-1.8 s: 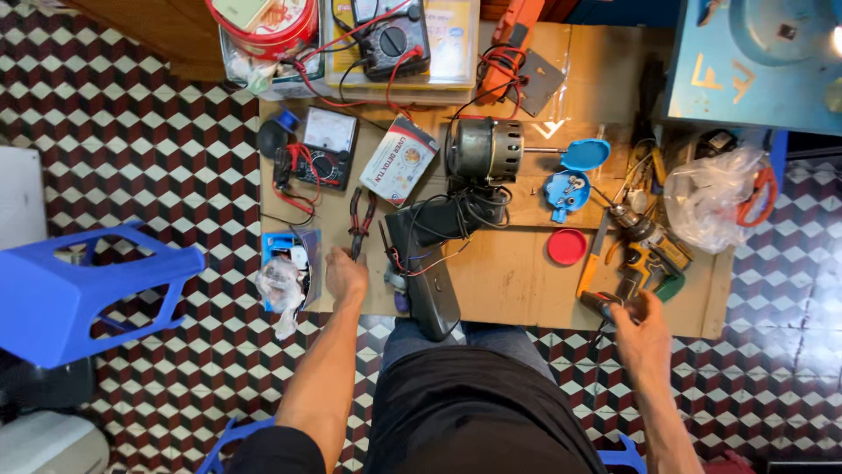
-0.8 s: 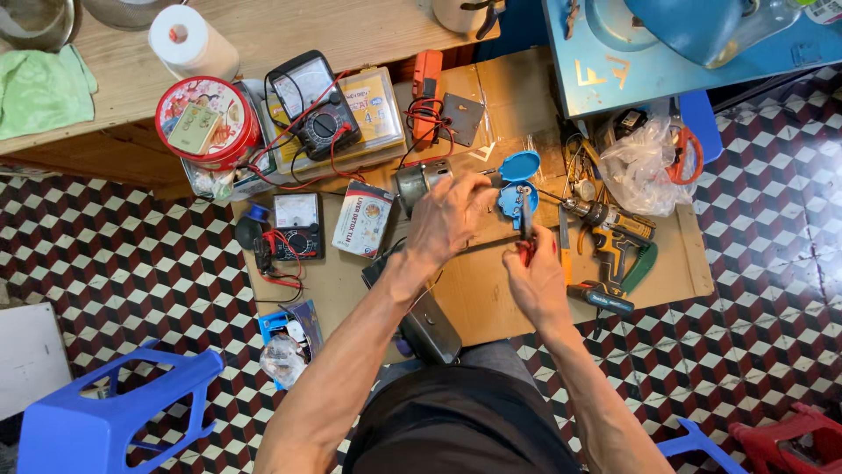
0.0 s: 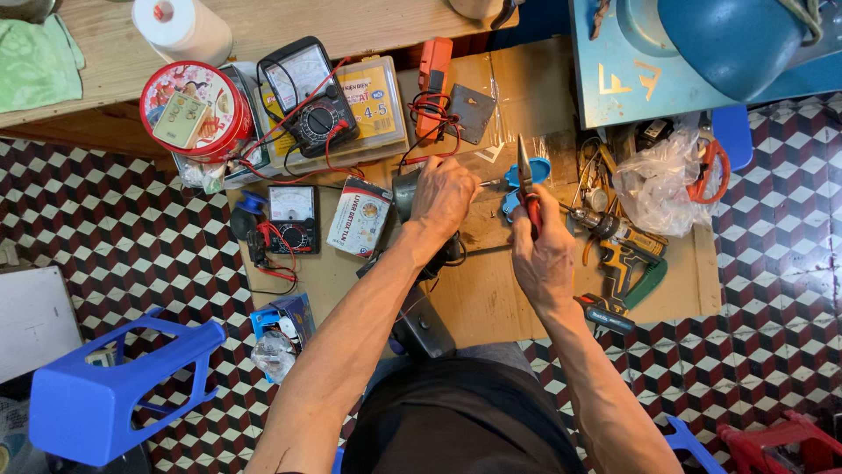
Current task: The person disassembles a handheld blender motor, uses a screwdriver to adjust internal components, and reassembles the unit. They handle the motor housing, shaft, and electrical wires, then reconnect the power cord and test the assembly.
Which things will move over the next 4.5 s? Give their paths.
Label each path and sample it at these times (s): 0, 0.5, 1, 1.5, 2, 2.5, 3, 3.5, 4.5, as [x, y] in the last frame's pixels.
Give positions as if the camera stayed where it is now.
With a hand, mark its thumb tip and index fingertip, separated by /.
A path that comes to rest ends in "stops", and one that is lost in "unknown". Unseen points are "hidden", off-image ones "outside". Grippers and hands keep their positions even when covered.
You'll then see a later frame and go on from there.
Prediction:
red-handled needle-nose pliers: [529, 191] [525, 208] [531, 212] [525, 221] [508, 272] [503, 238] [496, 225] [493, 196] [504, 273]
left hand: [480, 192]/[471, 192] [470, 190]/[470, 190] [478, 188]/[471, 178] [470, 192]/[470, 190] [475, 191]/[462, 190] [472, 194]/[463, 182] [452, 239]/[441, 143] [444, 243]/[436, 162] [450, 224]/[435, 164]
right hand: [520, 214]/[529, 192] [518, 227]/[523, 217] [523, 234]/[525, 232] [518, 244]/[519, 243] [504, 286]/[499, 288] [495, 242]/[490, 246] [489, 239]/[484, 237] [488, 216]/[477, 214] [486, 187]/[483, 187]

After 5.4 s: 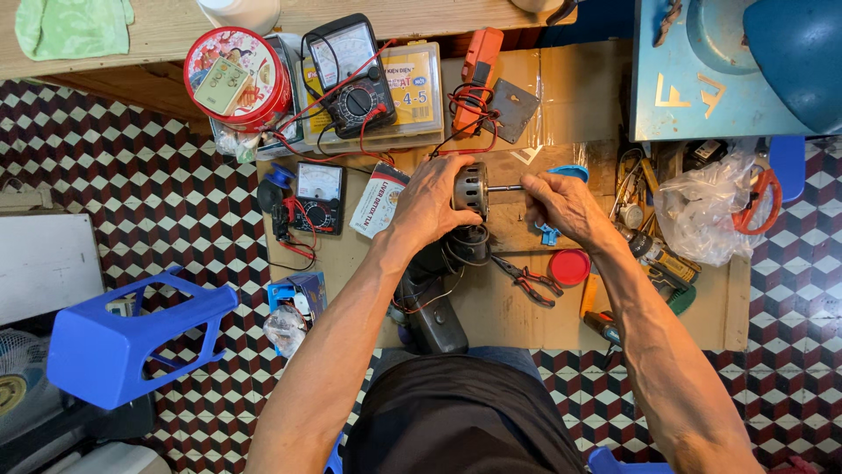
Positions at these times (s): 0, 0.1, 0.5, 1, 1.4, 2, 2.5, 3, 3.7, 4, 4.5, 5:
right hand: [527, 177]/[531, 207] [530, 170]/[542, 214] [523, 192]/[524, 193] [540, 168]/[530, 176] [527, 190]/[523, 191] [528, 170]/[529, 201] [528, 172]/[532, 205] [532, 173]/[536, 203] [527, 181]/[526, 195] [528, 178]/[532, 201] [542, 157]/[538, 210] [536, 172]/[539, 202]

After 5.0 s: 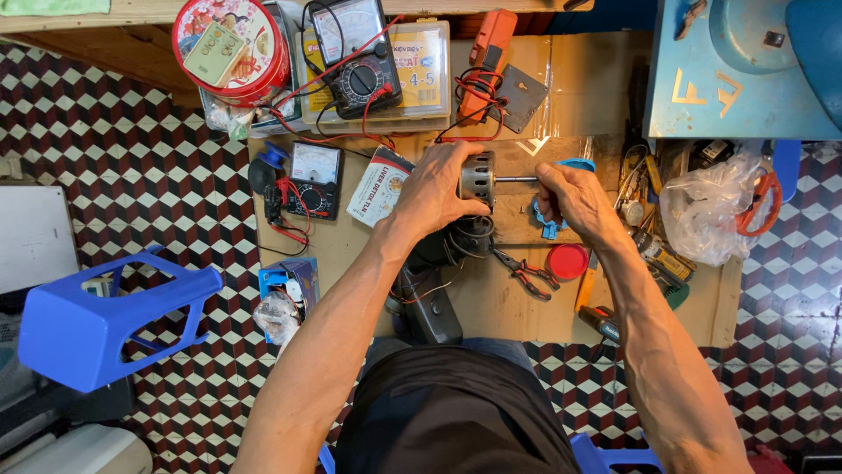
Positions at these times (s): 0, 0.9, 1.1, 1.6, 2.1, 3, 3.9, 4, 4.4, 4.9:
red-handled needle-nose pliers: [525, 273] [567, 251] [573, 195] [572, 196] [549, 197] [509, 282] [510, 280] [510, 280] [517, 284] [517, 284]
left hand: [483, 213]/[477, 149] [482, 214]/[476, 149] [480, 212]/[474, 147] [484, 213]/[477, 149] [480, 210]/[473, 147] [508, 187]/[507, 173] [532, 165]/[528, 143] [523, 142]/[524, 108] [487, 198]/[467, 131] [481, 224]/[473, 140]
right hand: [543, 164]/[543, 195] [564, 252]/[563, 229] [548, 217]/[559, 202] [547, 209]/[560, 189] [537, 214]/[549, 188] [511, 302]/[524, 276] [518, 290]/[527, 273] [518, 288]/[525, 272] [534, 191]/[533, 166] [556, 145]/[544, 203]

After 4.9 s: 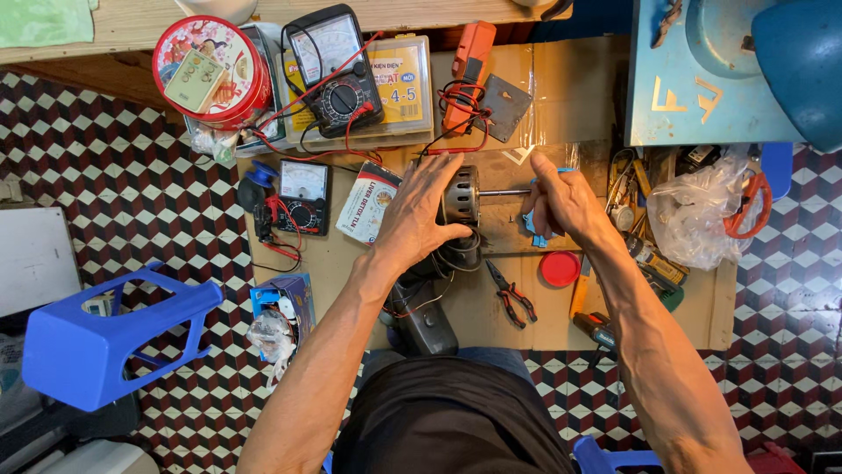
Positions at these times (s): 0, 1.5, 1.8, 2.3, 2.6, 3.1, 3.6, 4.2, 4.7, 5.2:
red-handled needle-nose pliers: [509, 294] [509, 294] [509, 294] [521, 283] [514, 277] [411, 213] [404, 214] [421, 211] stops
left hand: [468, 236]/[456, 154] [472, 227]/[462, 167] [475, 225]/[465, 160] [445, 246]/[420, 225] [426, 256]/[435, 248] [428, 227]/[430, 220] [424, 224]/[403, 198] [436, 228]/[425, 205] stops
right hand: [540, 156]/[531, 213] [523, 188]/[521, 210] [536, 191]/[520, 211] [518, 286]/[534, 279] [507, 303]/[507, 267] [450, 273]/[481, 228] [474, 244]/[472, 193] stops

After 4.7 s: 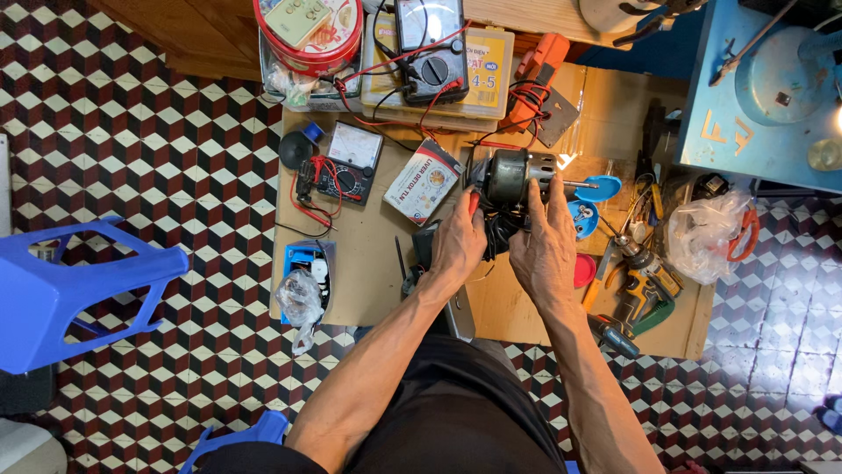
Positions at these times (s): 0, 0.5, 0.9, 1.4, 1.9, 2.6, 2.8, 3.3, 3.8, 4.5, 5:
red-handled needle-nose pliers: [471, 194] [473, 194] [383, 241] [385, 257] stops
left hand: [480, 213]/[472, 188] [478, 214]/[470, 189] [390, 253]/[381, 240] [511, 225]/[496, 162] [523, 215]/[526, 151] [526, 215]/[530, 152] [528, 214]/[533, 152] [527, 217]/[531, 154] [528, 218]/[530, 153] [536, 217]/[530, 135] [540, 215]/[535, 152]
right hand: [526, 235]/[535, 182] [526, 236]/[533, 183] [589, 185]/[583, 183] [572, 169]/[573, 206] [569, 183]/[561, 200] [570, 183]/[563, 203] [573, 182]/[565, 203] [572, 191]/[567, 197] [578, 176]/[568, 219] [583, 184]/[581, 212] [584, 181]/[581, 210]

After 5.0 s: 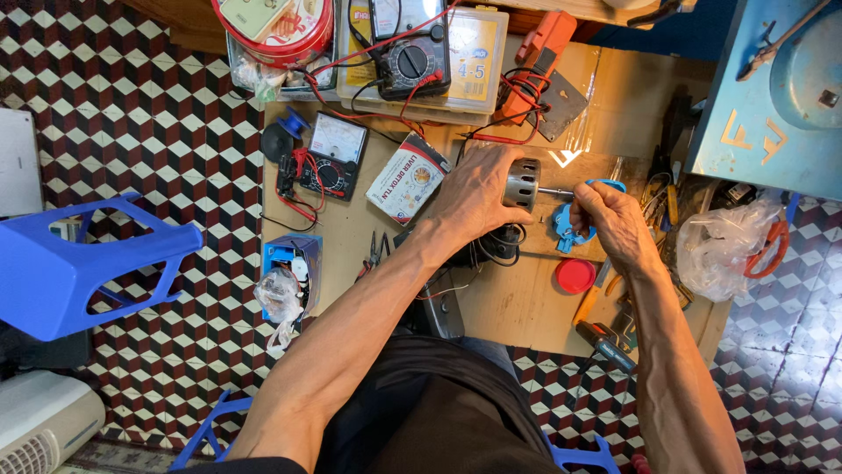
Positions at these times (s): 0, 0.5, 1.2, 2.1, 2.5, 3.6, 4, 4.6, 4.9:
electric motor with shaft on black stand: [504, 184] [505, 185] [506, 186] [503, 186] [510, 182] [518, 171] [518, 171] [505, 171] [509, 164]
small gray wired timer switch: hidden hidden hidden [398, 296] [403, 294] [401, 292] [437, 320] [394, 290] [383, 283]
left hand: [528, 222]/[525, 153] [527, 224]/[522, 156] [530, 224]/[524, 155] [372, 224]/[359, 200] [410, 299]/[393, 274] [413, 292]/[402, 276] [438, 305]/[431, 303] [395, 268]/[394, 266] [398, 270]/[391, 252]
right hand: [583, 186]/[578, 216] [582, 188]/[578, 216] [586, 190]/[581, 216] [584, 179]/[576, 205] [587, 177]/[587, 196] [528, 383]/[530, 382] [483, 323]/[476, 309] [425, 311]/[443, 284] [456, 320]/[467, 304]

